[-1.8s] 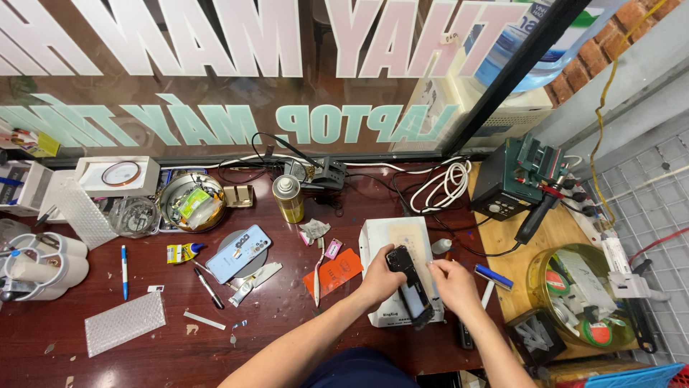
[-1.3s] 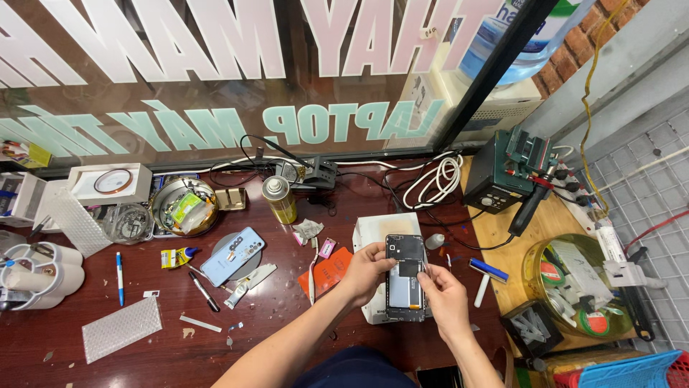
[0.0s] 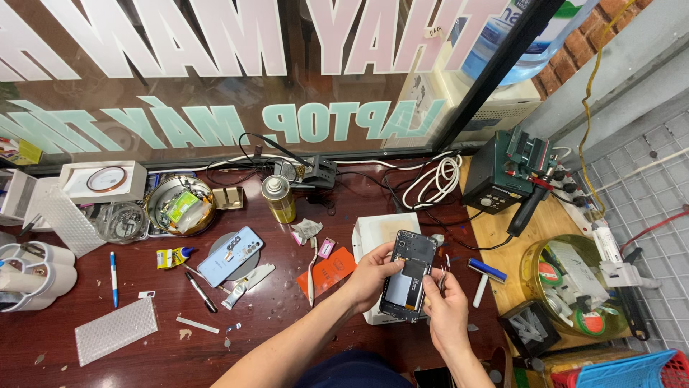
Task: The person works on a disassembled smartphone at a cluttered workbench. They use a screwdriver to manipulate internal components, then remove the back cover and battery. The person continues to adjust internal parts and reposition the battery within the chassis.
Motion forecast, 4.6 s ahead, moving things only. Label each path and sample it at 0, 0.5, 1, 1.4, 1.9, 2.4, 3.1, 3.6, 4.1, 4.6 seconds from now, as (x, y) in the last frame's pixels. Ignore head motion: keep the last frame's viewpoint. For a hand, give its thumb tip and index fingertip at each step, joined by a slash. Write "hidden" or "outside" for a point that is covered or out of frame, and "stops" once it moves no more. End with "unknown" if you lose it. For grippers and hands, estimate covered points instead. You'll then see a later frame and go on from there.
opened smartphone chassis: (408, 276) (399, 279) (393, 282) (392, 282) (390, 281) (391, 282) (395, 279) stops
black motherboard cover plate: (415, 247) (407, 253) (403, 256) stops
curved metal tweezers: (442, 277) (438, 271) (399, 269) (397, 269) (393, 268) (412, 272) (410, 276) stops
left hand: (402, 263)/(410, 247) (396, 266)/(400, 252) (392, 269)/(384, 255) (389, 268)/(380, 259) (389, 267)/(380, 258) (390, 269)/(382, 260) (411, 288)/(383, 243) stops
right hand: (428, 278)/(425, 274) (430, 275)/(428, 267) (400, 274)/(404, 270) (398, 275)/(402, 272) (394, 273)/(400, 273) (413, 275)/(413, 270) (413, 283)/(413, 277) (412, 282)/(414, 278) (409, 282)/(416, 282) (410, 283)/(417, 283)

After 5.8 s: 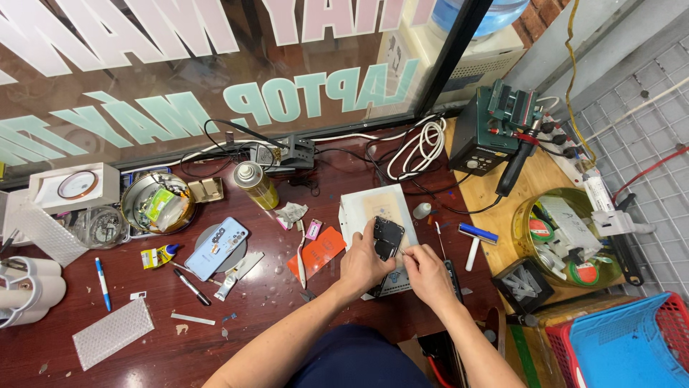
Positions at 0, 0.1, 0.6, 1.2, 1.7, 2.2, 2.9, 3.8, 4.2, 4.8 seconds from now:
black motherboard cover plate: (388, 233) (388, 233) (388, 233) (388, 232) (389, 231) (388, 230) (351, 209) (196, 267) stops
curved metal tweezers: (404, 253) (404, 254) (404, 252) (398, 251) (400, 250) hidden hidden hidden (400, 245) (397, 240)
left hand: (392, 263)/(370, 217) (392, 263)/(370, 217) (393, 264)/(370, 218) (394, 263)/(369, 218) (395, 264)/(371, 217) (393, 262)/(369, 218) (355, 217)/(356, 221) (204, 266)/(204, 272) (282, 250)/(281, 250) (371, 266)/(362, 259)
right hand: (405, 257)/(407, 255) (405, 257)/(407, 254) (406, 256)/(406, 254) (399, 254)/(405, 254) (403, 254)/(407, 253) (399, 245)/(404, 242) (391, 261)/(403, 234) (397, 258)/(406, 231) (394, 264)/(406, 236) (396, 244)/(394, 221)

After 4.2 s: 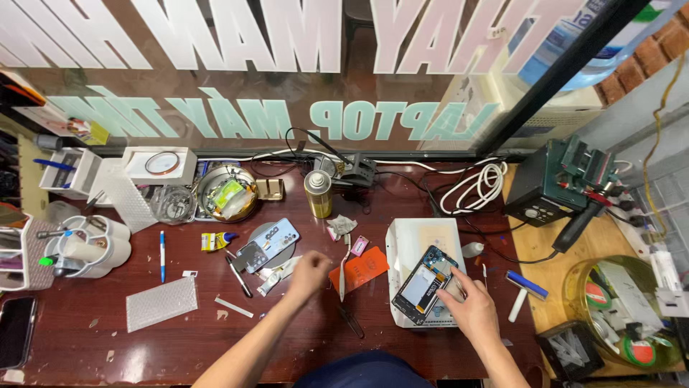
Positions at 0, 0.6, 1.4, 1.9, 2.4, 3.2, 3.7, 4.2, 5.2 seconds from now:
opened smartphone chassis: (425, 285) (421, 283) (423, 286) (428, 258) (437, 255) stops
curved metal tweezers: (452, 277) (449, 271) (474, 261) (479, 259) (472, 276) (336, 272) (310, 273) (317, 285) (317, 285)
slim silver screwdriver: hidden hidden hidden hidden hidden hidden hidden (474, 302) (506, 285)
left hand: (327, 260)/(325, 260) (414, 293)/(404, 284) (416, 293)/(409, 287) (419, 270)/(420, 270) (438, 266)/(434, 266) (334, 282)/(331, 275) (312, 287)/(305, 282) (381, 286)/(379, 290) (478, 287)/(476, 276)
right hand: (439, 295)/(454, 269) (444, 275)/(445, 252) (463, 262)/(467, 248) (474, 272)/(470, 262) (469, 286)/(468, 277) (405, 276)/(403, 264) (510, 283)/(503, 281) (479, 313)/(481, 304) (526, 294)/(518, 287)

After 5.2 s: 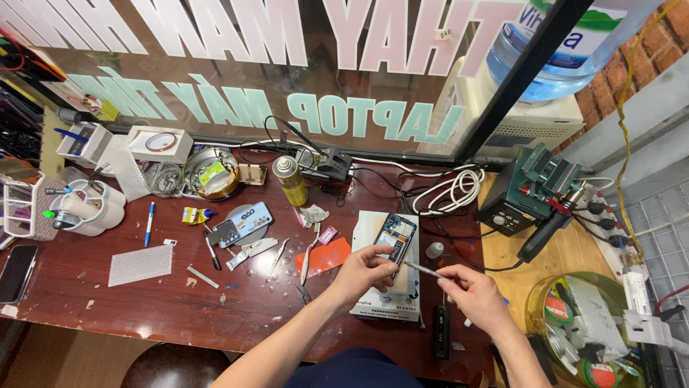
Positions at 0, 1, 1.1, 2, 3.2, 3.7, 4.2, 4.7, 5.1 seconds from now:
opened smartphone chassis: (392, 246) (383, 246) (383, 246) (382, 237) (377, 240) (376, 243) (369, 240) stops
slim silver screwdriver: (427, 272) (376, 259) (375, 259) (350, 257) (355, 260) (369, 259) (396, 257) (399, 260) (381, 260)
left hand: (390, 266)/(394, 257) (362, 266)/(360, 259) (362, 267)/(361, 260) (365, 270)/(361, 258) (362, 269)/(359, 260) (363, 265)/(363, 261) (255, 228)/(256, 226) (234, 215)/(238, 215) (351, 262)/(352, 257)
right hand: (443, 283)/(439, 276) (378, 257)/(381, 247) (377, 256)/(379, 246) (356, 256)/(353, 247) (363, 255)/(356, 244) (377, 253)/(370, 243) (392, 253)/(390, 243) (395, 256)/(395, 244) (377, 254)/(378, 245)

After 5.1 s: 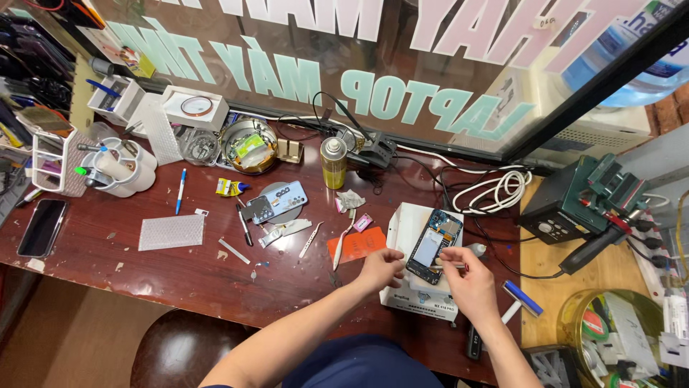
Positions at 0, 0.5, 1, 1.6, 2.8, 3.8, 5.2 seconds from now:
slim silver screwdriver: (448, 267) (436, 266) (416, 261) (413, 260) (426, 253) (457, 268) (436, 267)
left hand: (404, 263)/(403, 257) (412, 267)/(410, 262) (412, 268)/(410, 264) (414, 265)/(411, 263) (414, 265)/(413, 262) (278, 195)/(281, 199) (430, 282)/(427, 261)
right hand: (445, 262)/(445, 251) (436, 261)/(436, 251) (417, 260)/(419, 252) (415, 257)/(419, 253) (432, 250)/(424, 244) (456, 263)/(452, 256) (442, 275)/(436, 259)

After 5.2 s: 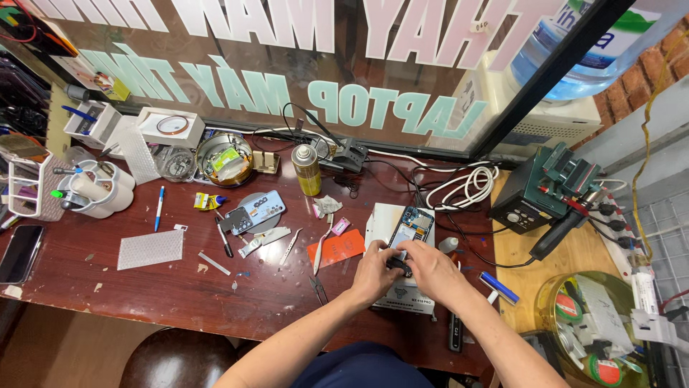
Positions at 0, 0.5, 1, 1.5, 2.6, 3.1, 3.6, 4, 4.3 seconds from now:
slim silver screwdriver: (401, 254) (406, 255) (409, 257) (424, 255) (417, 260) hidden hidden hidden hidden
left hand: (401, 272)/(398, 253) (403, 273)/(399, 253) (402, 273)/(402, 260) (402, 269)/(402, 263) (404, 264)/(413, 255) (404, 262)/(411, 254) (407, 261)/(413, 255) (409, 262)/(413, 256) (408, 263)/(419, 254)
right hand: (407, 262)/(400, 247) (410, 256)/(404, 248) (413, 257)/(400, 249) (426, 253)/(419, 244) (421, 262)/(420, 254) (408, 260)/(412, 243) (414, 257)/(416, 254) (415, 261)/(408, 254) (418, 257)/(409, 251)

